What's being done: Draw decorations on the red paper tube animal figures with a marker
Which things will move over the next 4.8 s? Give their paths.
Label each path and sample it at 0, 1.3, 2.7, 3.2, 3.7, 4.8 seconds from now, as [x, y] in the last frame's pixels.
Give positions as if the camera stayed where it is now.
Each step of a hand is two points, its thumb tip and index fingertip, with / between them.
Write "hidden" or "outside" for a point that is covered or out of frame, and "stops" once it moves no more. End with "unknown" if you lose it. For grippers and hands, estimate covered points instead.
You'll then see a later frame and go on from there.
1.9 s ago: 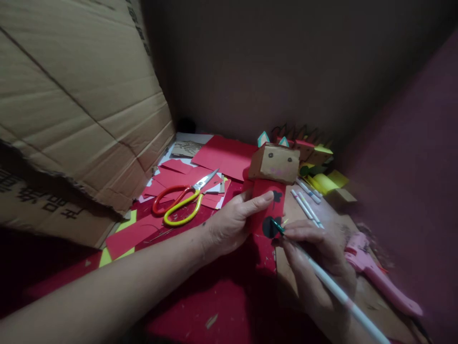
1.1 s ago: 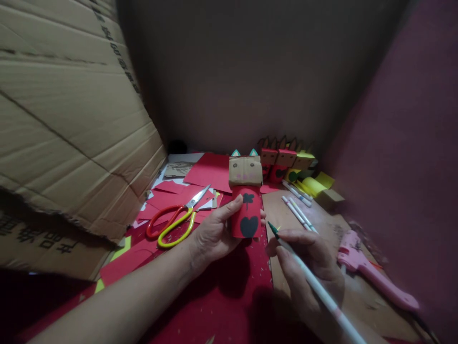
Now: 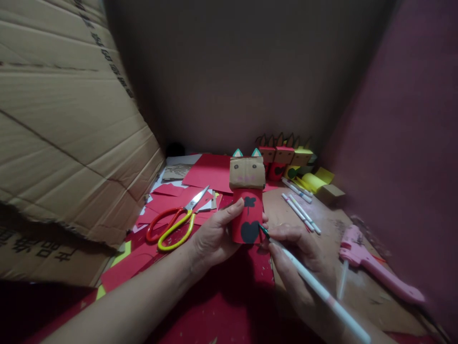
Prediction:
red paper tube animal figure: [247, 197] [250, 198] [249, 197] [249, 198] [249, 197] [253, 207]
white marker with dark green tip: [315, 284] [315, 288] [322, 289] [322, 287] [327, 284] [317, 240]
left hand: [246, 197]/[258, 210] [248, 198]/[259, 210] [250, 201]/[257, 208] [252, 200]/[256, 209] [249, 199]/[258, 209] [253, 230]/[262, 214]
right hand: [271, 248]/[270, 239] [273, 252]/[271, 244] [276, 248]/[273, 242] [276, 247]/[274, 242] [283, 242]/[283, 235] [284, 217]/[290, 204]

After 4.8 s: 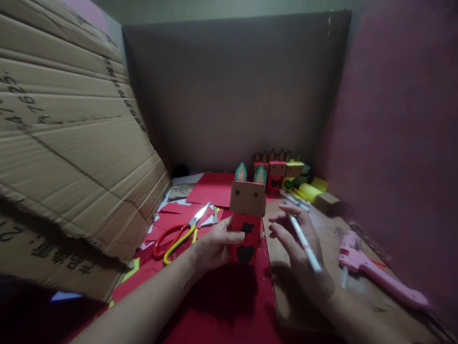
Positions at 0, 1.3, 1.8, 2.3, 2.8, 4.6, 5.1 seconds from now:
white marker with dark green tip: [305, 243] [288, 238] [280, 244] [276, 245] [272, 243] hidden hidden
left hand: [247, 237]/[256, 223] [242, 248]/[258, 216] [245, 246]/[260, 231] [244, 248]/[259, 229] [242, 249]/[259, 226] [222, 221]/[225, 200] [224, 219]/[228, 203]
right hand: [275, 223]/[280, 212] [265, 233]/[264, 216] [261, 238]/[261, 226] [260, 239]/[262, 225] [260, 236]/[265, 226] unknown

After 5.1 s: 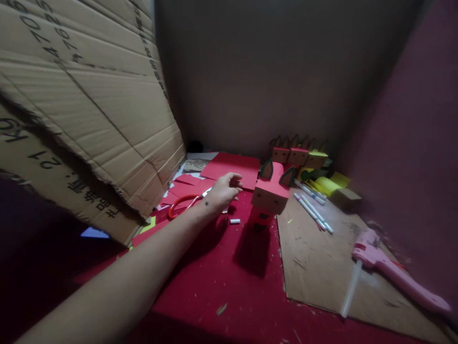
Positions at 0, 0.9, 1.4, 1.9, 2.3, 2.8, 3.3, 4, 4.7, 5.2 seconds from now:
red paper tube animal figure: [268, 196] [272, 197] [263, 170] [258, 162] [266, 175] [271, 182] [276, 181] stops
white marker with dark green tip: hidden [324, 216] [320, 179] [304, 173] [292, 202] [283, 213] [288, 214] [369, 220] [341, 228] [335, 229]
small white marker cap: [235, 222] [235, 222] [235, 222] [235, 222] [235, 222] [235, 222] [235, 222] [240, 219] [289, 232] [289, 233]
left hand: [238, 195]/[243, 180] [271, 203]/[273, 200] [258, 172]/[257, 184] [253, 175]/[252, 178] [264, 195]/[262, 189] [262, 207]/[263, 197] [247, 200]/[247, 196] [239, 220]/[236, 221] [296, 233]/[285, 237] [296, 235]/[285, 238]

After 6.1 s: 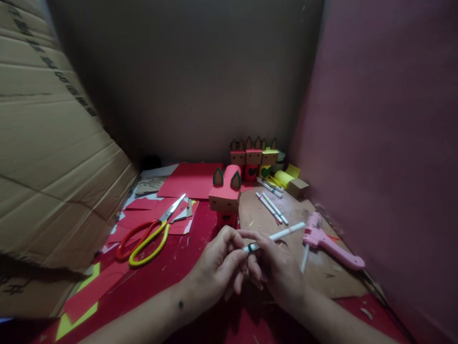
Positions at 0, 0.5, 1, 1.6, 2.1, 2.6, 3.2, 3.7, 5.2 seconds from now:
red paper tube animal figure: [226, 196] [226, 196] [226, 196] [226, 196] [226, 196] [226, 196] [226, 196] [225, 196] [220, 207]
white marker with dark green tip: [276, 237] [267, 224] [248, 224] [256, 236] [258, 238] [254, 230] [261, 216] stops
white green-tipped marker with yellow label: [275, 208] [275, 208] [296, 191] [264, 245] [263, 245] [288, 235] [305, 241] [262, 232] [258, 218]
small white marker cap: hidden hidden [292, 212] [255, 274] [255, 274] [282, 263] [290, 266] [247, 259] [246, 238]
left hand: [254, 245]/[242, 253] [248, 239]/[247, 237] [246, 246]/[246, 253] [261, 263]/[263, 274] [263, 264]/[263, 274] [259, 255]/[251, 259] [246, 256]/[243, 257] [211, 204]/[214, 177] [205, 225]/[207, 205]
right hand: [254, 230]/[230, 239] [269, 205]/[271, 200] [284, 194]/[283, 194] [261, 248]/[262, 248] [259, 251]/[260, 251] [279, 236]/[282, 232] [293, 231]/[290, 241] [254, 217]/[249, 212] [259, 208]/[259, 208]

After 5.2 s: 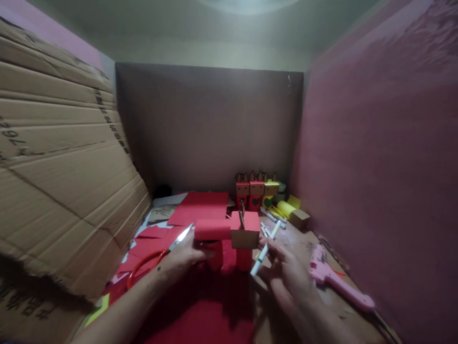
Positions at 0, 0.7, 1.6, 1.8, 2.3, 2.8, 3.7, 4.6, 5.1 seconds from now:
white green-tipped marker with yellow label: [266, 247] hidden [269, 272] [278, 279] [359, 275] [306, 231] [277, 249] [262, 263] [263, 277]
small white marker cap: [255, 269] hidden [240, 299] [244, 307] [213, 287] [193, 273] [184, 280] stops
left hand: [215, 255]/[217, 235] [236, 262]/[226, 242] [250, 307]/[247, 307] [251, 311]/[250, 332] outside [198, 275]/[191, 291] [216, 222]/[226, 235] [229, 238]/[240, 236] [222, 237]/[236, 239]

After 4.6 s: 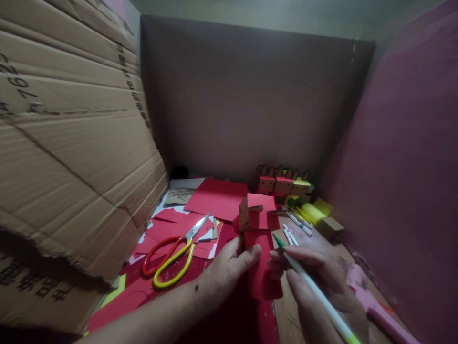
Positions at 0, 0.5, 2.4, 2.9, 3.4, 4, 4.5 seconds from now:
red paper tube animal figure: [260, 239] [257, 246] [246, 262] [256, 262] [249, 242] stops
white green-tipped marker with yellow label: [318, 292] [319, 311] hidden hidden [307, 312] [310, 310] [310, 315]
left hand: [262, 243]/[270, 239] [253, 240]/[264, 241] [229, 274]/[244, 257] [253, 263]/[264, 243] [244, 228]/[256, 235] [246, 230]/[256, 228] [246, 232]/[254, 230]
right hand: [282, 265]/[286, 254] [276, 274]/[270, 274] unknown

